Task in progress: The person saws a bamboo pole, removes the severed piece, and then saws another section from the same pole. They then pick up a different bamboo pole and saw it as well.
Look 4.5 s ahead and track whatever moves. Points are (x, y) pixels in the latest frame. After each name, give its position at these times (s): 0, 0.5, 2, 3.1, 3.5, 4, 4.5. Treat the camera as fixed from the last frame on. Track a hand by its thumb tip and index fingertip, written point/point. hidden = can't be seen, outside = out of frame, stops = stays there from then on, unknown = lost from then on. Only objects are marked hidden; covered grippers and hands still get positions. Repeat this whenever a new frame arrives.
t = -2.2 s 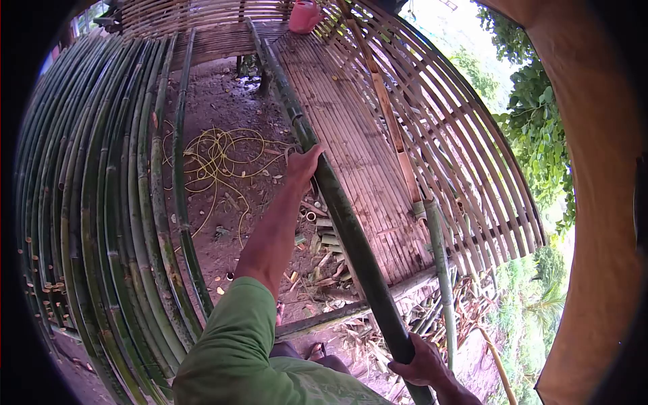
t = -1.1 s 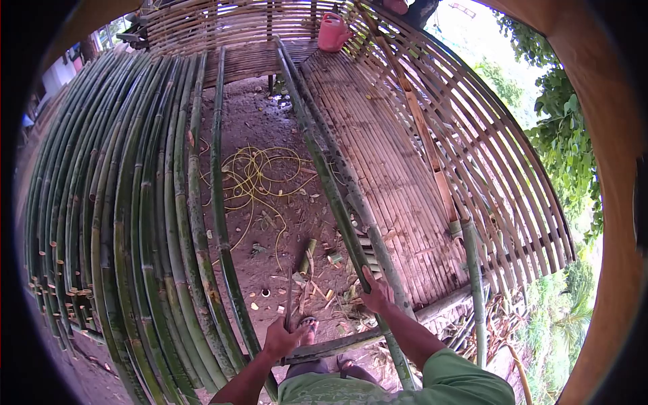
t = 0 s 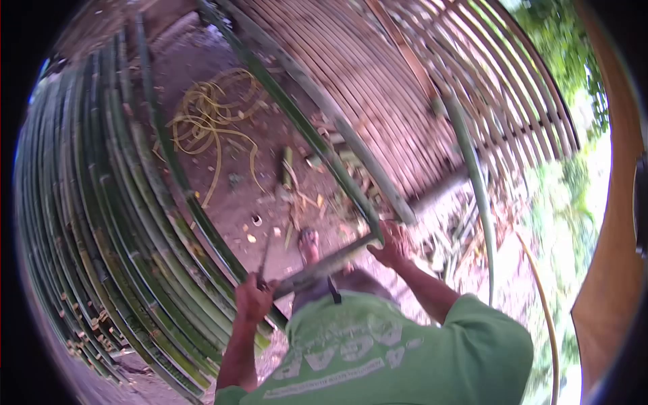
long green bamboo pole: (302, 124) (384, 197) (362, 175) (376, 210) (368, 224) (377, 232) (381, 231)
metal bow saw: (265, 255) (374, 261) (384, 254) (385, 279) (385, 297) (402, 283) (387, 299)
left hand: (275, 280)/(261, 284) (351, 322)/(332, 325) (350, 298)/(340, 304) (354, 313)/(345, 317) (361, 329)/(351, 332) (383, 310)/(373, 312) (365, 331)/(355, 338)
right hand: (370, 249)/(381, 221) (412, 276)/(413, 266) (397, 247)/(409, 235) (390, 276)/(398, 270) (384, 288)/(386, 281) (388, 288)/(387, 282) (390, 288)/(389, 283)

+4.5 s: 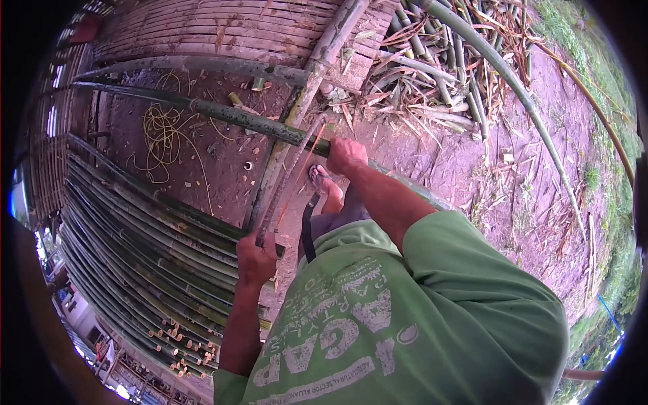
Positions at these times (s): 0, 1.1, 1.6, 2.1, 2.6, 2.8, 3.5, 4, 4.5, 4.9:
metal bow saw: (292, 177) (290, 196) (323, 129) (303, 188) (303, 178) (307, 171) (316, 165) (311, 203) (299, 213) (302, 212)
short bamboo offcut: hidden hidden hidden hidden hidden hidden (358, 131) (522, 142) (537, 167) (565, 125)
left hand: (271, 231)/(268, 243) (273, 259)/(268, 267) (315, 161)/(310, 170) (291, 237)/(284, 242) (291, 228)/(286, 234) (296, 215)/(290, 221) (310, 205)/(305, 212) (305, 235)/(297, 240) (298, 239)/(290, 242) (301, 237)/(291, 239)
right hand: (336, 158)/(336, 152) (338, 158)/(337, 152) (336, 157)/(337, 148) (334, 161)/(334, 153) (336, 161)/(336, 153) (337, 160)/(336, 151) (363, 142)/(367, 135) (454, 119)/(457, 110) (474, 134)/(475, 125) (513, 78)/(512, 69)

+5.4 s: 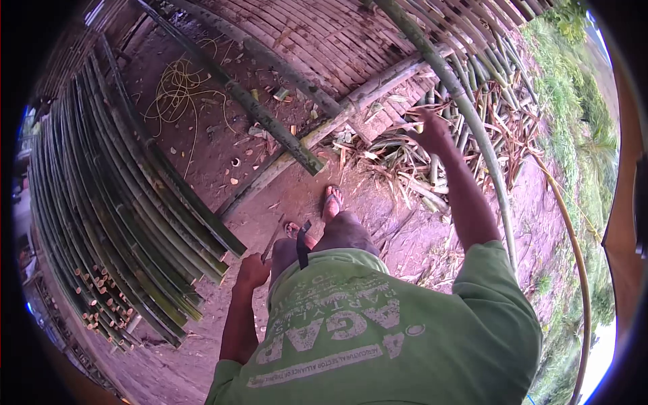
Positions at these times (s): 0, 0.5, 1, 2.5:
long green bamboo pole: (238, 93) (248, 88) (262, 91) (187, 112)
metal bow saw: (273, 238) (258, 273) (259, 267) (258, 254)
left hand: (271, 262)/(262, 262) (258, 300)/(251, 300) (254, 292)/(246, 293) (259, 282)/(254, 283)
right hand: (409, 132)/(417, 108) (327, 172)/(325, 152) (354, 183)/(360, 174) (367, 158)/(368, 151)

